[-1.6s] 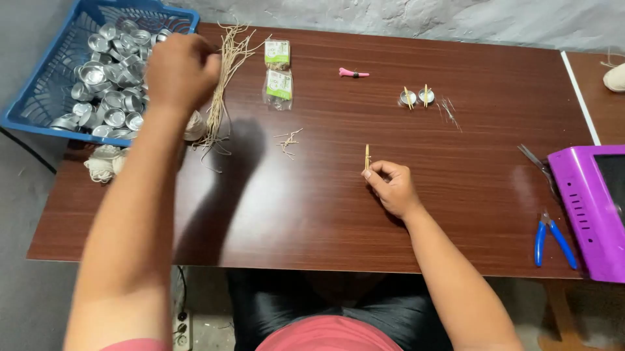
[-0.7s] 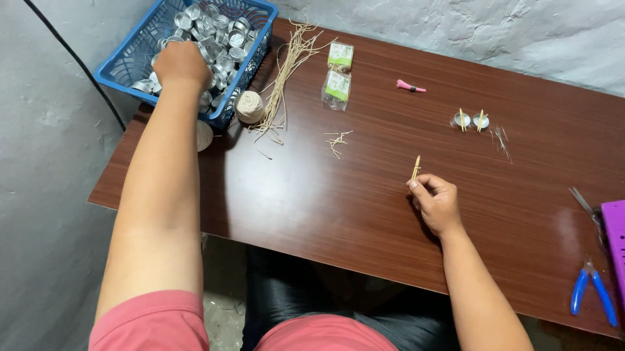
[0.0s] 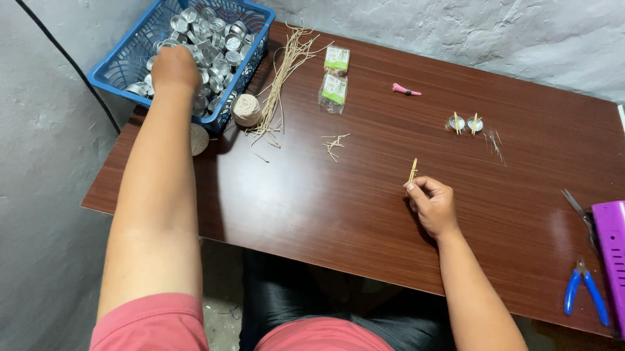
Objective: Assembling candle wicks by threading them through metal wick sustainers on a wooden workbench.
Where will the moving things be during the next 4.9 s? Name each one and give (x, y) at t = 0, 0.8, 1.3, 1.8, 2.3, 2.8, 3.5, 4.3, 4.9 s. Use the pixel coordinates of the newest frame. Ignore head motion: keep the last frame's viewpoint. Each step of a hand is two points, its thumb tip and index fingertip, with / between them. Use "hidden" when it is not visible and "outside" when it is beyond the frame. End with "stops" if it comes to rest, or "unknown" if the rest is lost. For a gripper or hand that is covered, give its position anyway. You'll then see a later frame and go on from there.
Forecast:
aluminium tealight cup: hidden hidden hidden (357, 109) (405, 171) (404, 172) stops
left hand: (179, 74)/(185, 78) (190, 74)/(194, 73) (193, 69)/(191, 74) (346, 103)/(353, 94) (401, 161)/(401, 157) (397, 185)/(398, 166) (396, 182)/(398, 167) stops

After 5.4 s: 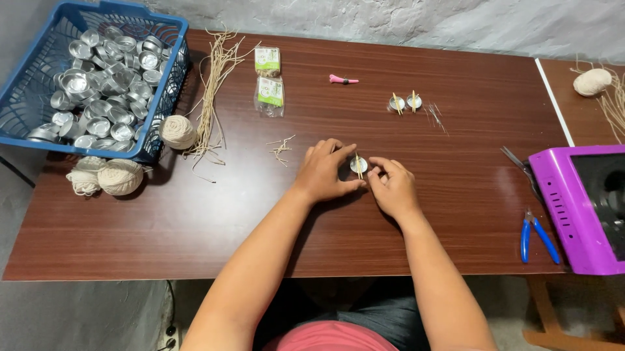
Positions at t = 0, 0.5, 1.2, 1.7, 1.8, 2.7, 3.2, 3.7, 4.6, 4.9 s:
wooden toothpick pair with wick: (358, 166) (358, 166) (357, 165) (361, 153) (361, 146) (381, 104) stops
aluminium tealight cup: (358, 165) (358, 165) (357, 165) (360, 154) (360, 146) (380, 105) stops
left hand: (358, 186)/(353, 148) (358, 183)/(354, 153) (352, 179)/(351, 156) (358, 165)/(354, 148) (359, 157)/(354, 141) (369, 121)/(365, 98) (281, 150)/(279, 141) (285, 149)/(284, 147) (272, 144)/(278, 136) (273, 144)/(278, 136)
right hand: (373, 173)/(371, 161) (368, 175)/(366, 160) (370, 174)/(368, 160) (377, 175)/(375, 157) (378, 174)/(376, 157) (377, 172)/(375, 161) (378, 172)/(373, 164) (408, 143)/(410, 138) (449, 136)/(451, 132) (449, 137)/(451, 132)

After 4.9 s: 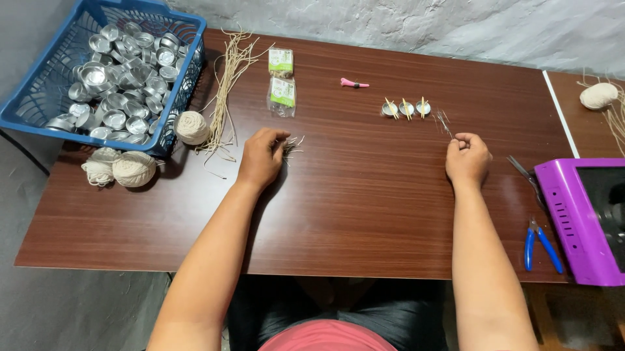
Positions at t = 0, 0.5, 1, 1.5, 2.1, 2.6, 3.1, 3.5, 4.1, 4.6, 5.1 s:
clear toothpick bag with green label: (282, 97) (282, 97) (282, 97) (285, 93) (297, 93) (297, 93) (286, 96) stops
small bunch of loose toothpicks: hidden hidden hidden hidden (300, 122) (301, 134) (296, 131) (296, 131) (301, 136) stops
left hand: (283, 143)/(289, 135) (287, 141)/(289, 134) (280, 98)/(258, 95) (284, 91)/(274, 93) (302, 93)/(295, 87) (299, 91)/(292, 87) (294, 93)/(273, 91) (280, 130)/(285, 127) (295, 133)/(293, 136) (294, 132)/(293, 133) (292, 132)/(292, 128)

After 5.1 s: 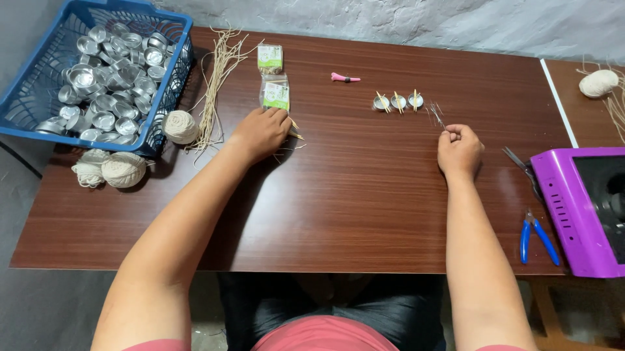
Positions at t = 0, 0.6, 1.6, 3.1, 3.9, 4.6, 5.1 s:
small bunch of loose toothpicks: (296, 130) (292, 125) (293, 125) (294, 125) (289, 119) stops
pair of wooden toothpicks: hidden hidden hidden hidden (283, 100) (337, 150) (340, 156)
short wick piece: hidden hidden hidden (297, 146) (297, 148) (355, 147) (344, 157)
left hand: (284, 128)/(284, 124) (286, 132)/(285, 129) (283, 127)/(281, 128) (284, 123)/(283, 127) (287, 108)/(290, 104) (337, 158)/(341, 155) (338, 163)/(342, 162)
right hand: (446, 136)/(448, 132) (447, 135)/(448, 132) (447, 136)/(447, 132) (446, 135)/(446, 131) (306, 152)/(305, 143) (360, 143)/(358, 140) (344, 153)/(341, 149)

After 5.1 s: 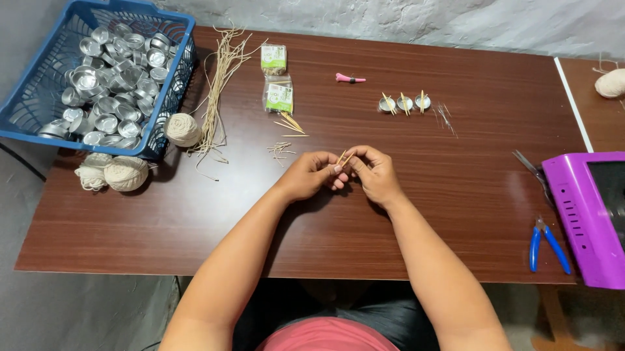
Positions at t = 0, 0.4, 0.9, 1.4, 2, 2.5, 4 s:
left hand: (341, 167)/(346, 166) (341, 169)/(345, 170) (343, 168)/(345, 173) (343, 171)/(348, 176) (342, 168)/(346, 177) (344, 169)/(348, 177) (344, 172)/(346, 183)
right hand: (348, 157)/(345, 153) (344, 168)/(343, 154) (342, 169)/(340, 161) (343, 168)/(343, 163) (342, 167)/(340, 165) stops

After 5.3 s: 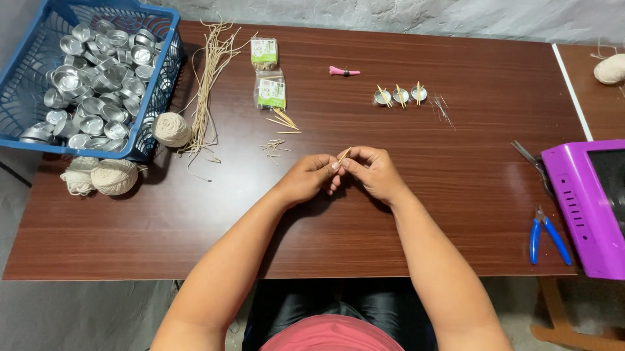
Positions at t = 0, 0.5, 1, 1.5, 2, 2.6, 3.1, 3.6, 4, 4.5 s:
right hand: (334, 160)/(332, 162) (343, 160)/(338, 158) (339, 159)/(335, 159) (347, 155)/(343, 156) (345, 154)/(343, 156) (344, 154)/(341, 157) (344, 155)/(341, 159) (342, 157)/(342, 164) (345, 156)/(344, 162) (368, 143)/(366, 136)

